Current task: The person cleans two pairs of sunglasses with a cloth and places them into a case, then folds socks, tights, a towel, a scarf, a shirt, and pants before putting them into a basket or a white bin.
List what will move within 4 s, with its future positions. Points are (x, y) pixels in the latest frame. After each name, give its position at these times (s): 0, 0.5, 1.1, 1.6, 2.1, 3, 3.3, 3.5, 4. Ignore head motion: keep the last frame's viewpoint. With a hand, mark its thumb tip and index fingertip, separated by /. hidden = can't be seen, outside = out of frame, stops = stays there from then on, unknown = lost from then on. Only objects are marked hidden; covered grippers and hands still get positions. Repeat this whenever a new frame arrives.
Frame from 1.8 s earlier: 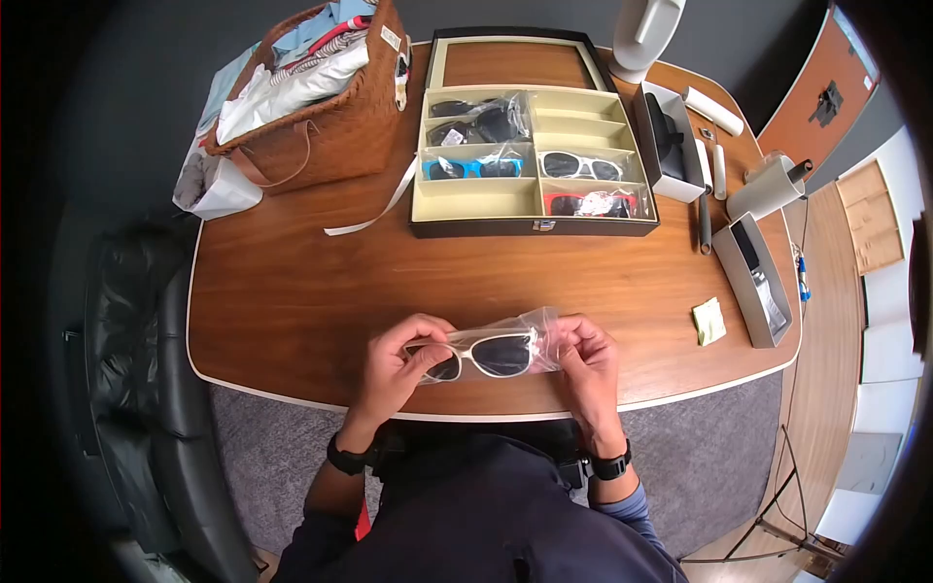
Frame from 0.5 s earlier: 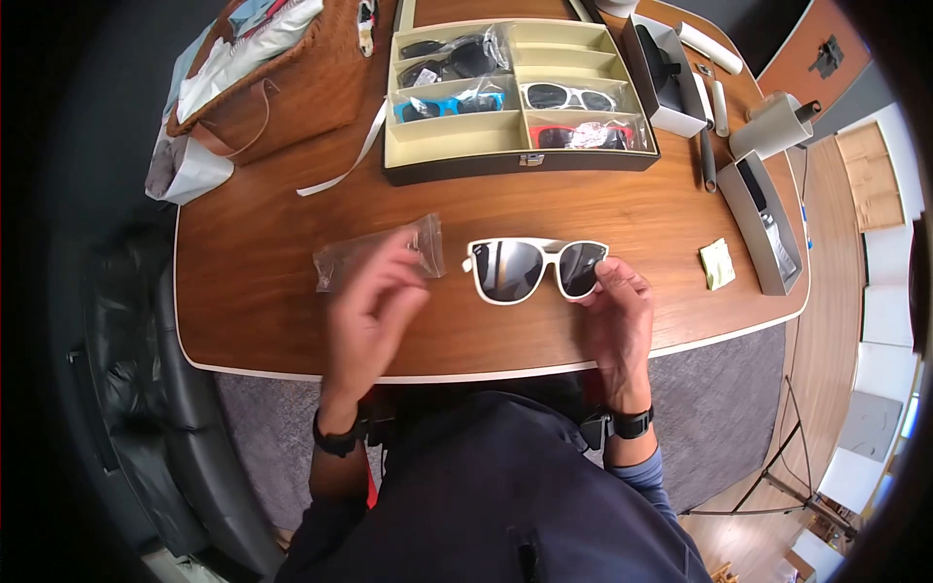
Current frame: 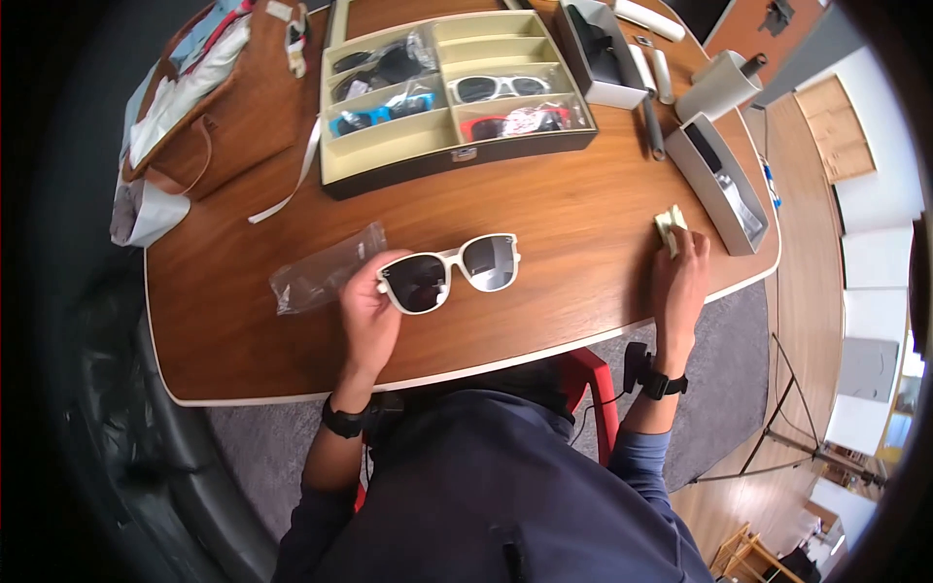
cream-framed sunglasses: (452, 271) (463, 280) (449, 287) (434, 288) (493, 304) (465, 328) (469, 322) (465, 325) (464, 312)
pale yellow cleaning cloth: (671, 227) (437, 278) (489, 249) (505, 251) (546, 243) stops
left hand: (408, 280)/(414, 256) (421, 290)/(427, 262) (406, 290)/(407, 269) (389, 293)/(381, 272) (509, 292)/(498, 286) (414, 311)/(405, 322) (418, 309)/(411, 320) (417, 313)/(409, 324) (405, 323)/(394, 323)
right hand: (670, 246)/(676, 229) (465, 321)/(454, 298) (516, 286)/(499, 257) (534, 280)/(525, 259) (515, 301)/(505, 260) (513, 306)/(504, 296) (510, 296)/(514, 279) (507, 304)/(493, 289) (537, 269)/(530, 253)

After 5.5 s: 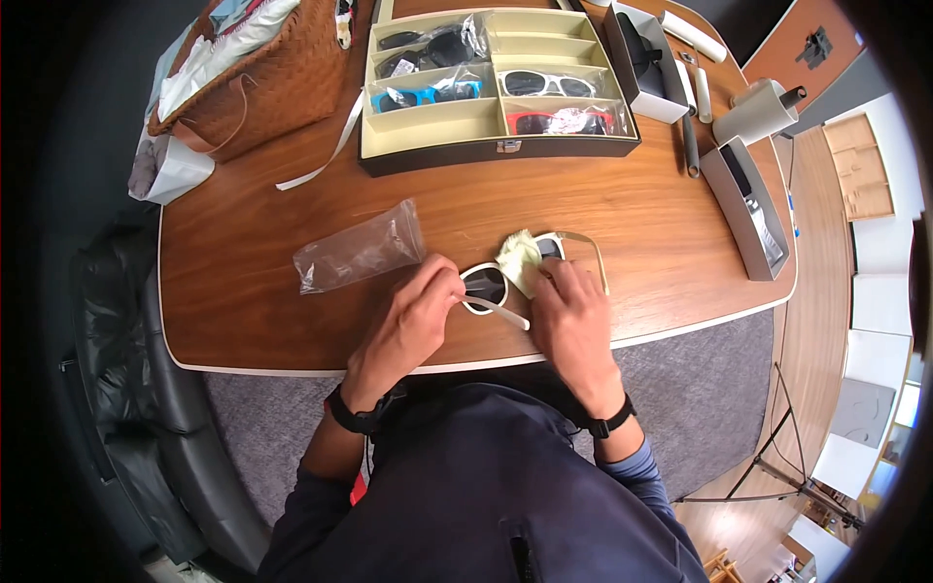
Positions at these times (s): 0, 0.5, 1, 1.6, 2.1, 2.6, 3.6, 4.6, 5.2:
cream-framed sunglasses: (507, 277) (502, 271) (496, 275) (497, 284) (502, 259) (548, 216) (501, 261) (399, 286) (449, 284)
clear plastic sleeve: (360, 249) (360, 249) (360, 249) (360, 249) (360, 249) (360, 249) (385, 254) (393, 285) (437, 279)
pale yellow cleaning cloth: (519, 259) (621, 251) (655, 241) stops
left hand: (454, 295)/(457, 292) (446, 279)/(462, 248) (447, 279)/(474, 247) (466, 292)/(465, 272) (464, 281)/(494, 272) (475, 309)/(458, 261) (485, 283)/(489, 207) (524, 330)/(574, 256) (463, 308)/(467, 271)
right hand: (547, 293)/(538, 271) (635, 281)/(635, 265) (562, 289)/(575, 218) (523, 293)/(507, 240) (512, 301)/(506, 248) (579, 253)/(575, 223) (548, 240)/(534, 234) (496, 268)/(495, 237) (486, 304)/(485, 273)

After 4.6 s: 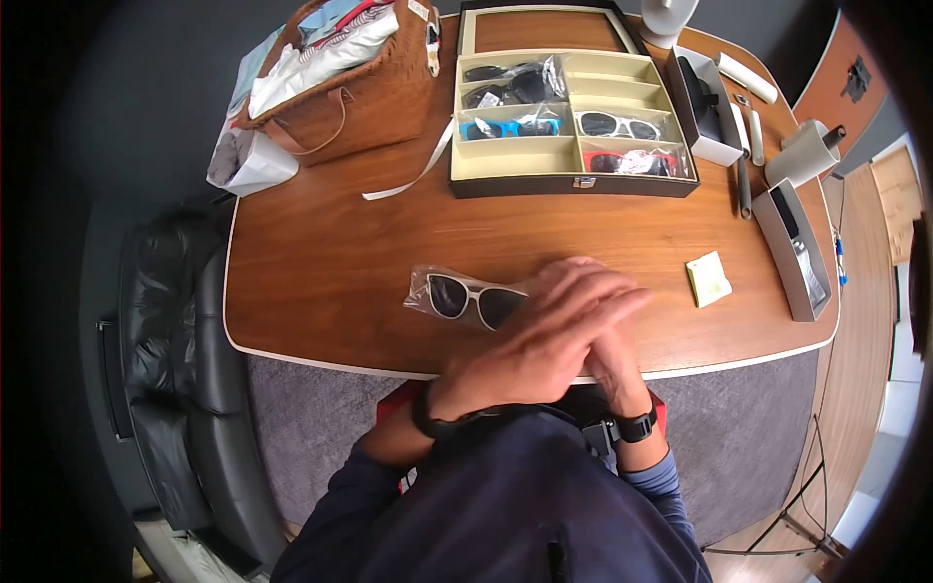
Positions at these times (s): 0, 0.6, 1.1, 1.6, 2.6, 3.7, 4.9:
cream-framed sunglasses: (475, 300) (523, 302) (554, 307) (567, 301) (521, 162) stops
clear plastic sleeve: (469, 299) (512, 297) (557, 301) (579, 298) (524, 162) stops
white-framed sunglasses: (618, 127) (618, 127) (618, 127) (618, 127) (618, 127) (642, 108) (545, 282)
clear plastic sleeve: (622, 125) (622, 125) (622, 125) (622, 125) (622, 125) (653, 106) (574, 284)
black sunglasses in plastic sleeve: (513, 89) (513, 89) (513, 89) (513, 89) (532, 81) (516, 97) (516, 97)
left hand: (588, 347)/(639, 281) (534, 324)/(542, 290) (571, 296)/(569, 284) (561, 307)/(554, 277) (542, 87)/(545, 68) (629, 116)/(636, 100) (554, 266)/(544, 266)
right hand: (567, 291)/(567, 264) (555, 323)/(557, 295) (590, 294)/(592, 296) (628, 291)/(640, 298) (654, 303)/(652, 294) (656, 304)/(653, 294) (621, 286)/(616, 282)

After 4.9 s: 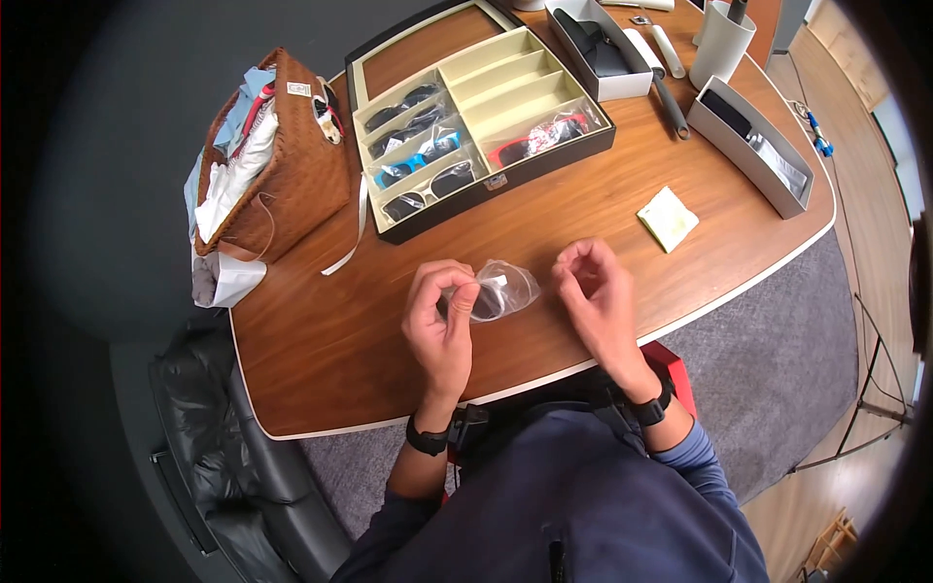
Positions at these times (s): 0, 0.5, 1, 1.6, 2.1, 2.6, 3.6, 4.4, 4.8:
pale yellow cleaning cloth: (668, 219) (668, 219) (668, 219) (668, 219) (668, 219) (569, 259) (592, 252) (606, 240) (606, 240)
white-framed sunglasses: (484, 296) (488, 299) (500, 303) (569, 261) (534, 301) (523, 286) (505, 301) (532, 307) (536, 302)
clear plastic sleeve: (500, 291) (496, 296) (510, 300) (416, 313) (391, 321) stops
left hand: (476, 281)/(469, 284) (511, 282)/(502, 284) (524, 320)/(503, 258) (390, 345)/(376, 303) (494, 326)/(488, 291) (492, 306)/(486, 281) (474, 310)/(462, 289) (491, 308)/(495, 300) (480, 315)/(474, 313)
right hand: (562, 269)/(555, 268) (536, 300)/(527, 286) (551, 302)/(543, 293) (628, 250)/(622, 238) (595, 274)/(585, 263) (591, 278)/(585, 257) (610, 272)/(600, 253) (578, 300)/(556, 284) (594, 271)/(594, 261)

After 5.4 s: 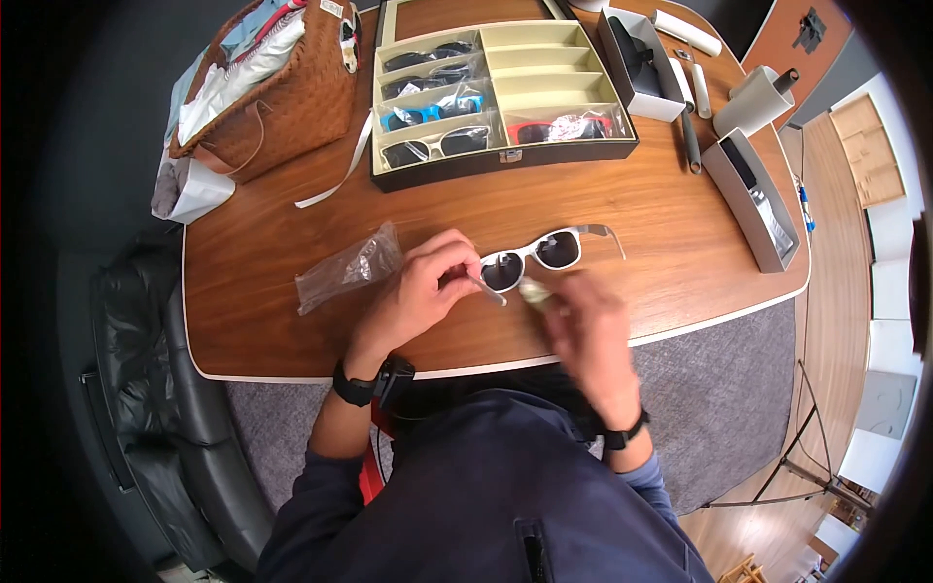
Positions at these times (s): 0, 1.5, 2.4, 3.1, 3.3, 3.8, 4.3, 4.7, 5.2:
pale yellow cleaning cloth: (534, 293) (658, 250) stops
white-framed sunglasses: (529, 258) (503, 272) (568, 263) (531, 265) (505, 275) (481, 274) (474, 281) (433, 285) (511, 288)
clear plastic sleeve: (348, 268) (348, 268) (348, 268) (420, 276) (421, 280) (443, 272) (451, 283) (436, 286) (517, 284)
left hand: (481, 284)/(470, 276) (457, 282)/(486, 235) (484, 285)/(457, 210) (485, 285)/(492, 226) (498, 282)/(511, 221) (474, 282)/(479, 222) (497, 279)/(513, 223) (508, 284)/(527, 222) (518, 305)/(519, 251)
right hand: (555, 310)/(556, 292) (677, 264)/(673, 239) (568, 278)/(578, 246) (551, 258)/(552, 246) (515, 271)/(512, 243) (527, 269)/(533, 248) (525, 269)/(517, 251) (508, 293)/(497, 273) (559, 273)/(560, 260)

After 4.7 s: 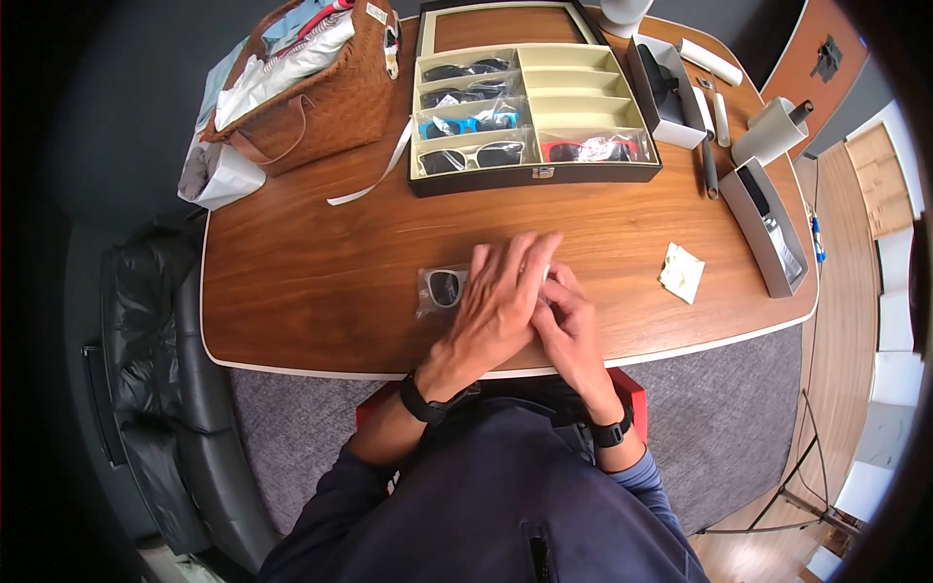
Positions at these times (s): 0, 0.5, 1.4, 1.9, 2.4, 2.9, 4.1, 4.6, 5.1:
pale yellow cleaning cloth: (681, 273) (681, 273) (681, 273) (681, 273) (681, 273) (681, 273) (662, 275) (519, 259) (542, 257)
white-framed sunglasses: (464, 289) (538, 296) (584, 62) (565, 64) stops
clear plastic sleeve: (466, 290) (544, 293) (588, 62) (569, 62) stops
red-framed sunglasses: (589, 152) (589, 152) (589, 152) (597, 149) (497, 201) (486, 246) (498, 247) (506, 261) (513, 267)
clear plastic sleeve: (596, 149) (596, 149) (596, 149) (606, 147) (513, 197) (510, 249) (406, 244) stops
left hand: (535, 293)/(559, 235) (543, 313)/(549, 262) (569, 57)/(570, 53) (584, 151)/(578, 142) (475, 203)/(485, 195) (432, 227)/(442, 221) (469, 270)/(461, 241) (490, 277)/(481, 245) (492, 279)/(480, 254)
right hand: (534, 302)/(525, 282) (583, 285)/(585, 273) (615, 292)/(609, 288) (623, 276)/(619, 271) (567, 187)/(560, 168) (547, 258)/(538, 237) (660, 293)/(655, 270) (524, 296)/(518, 278) (553, 283)/(546, 270)

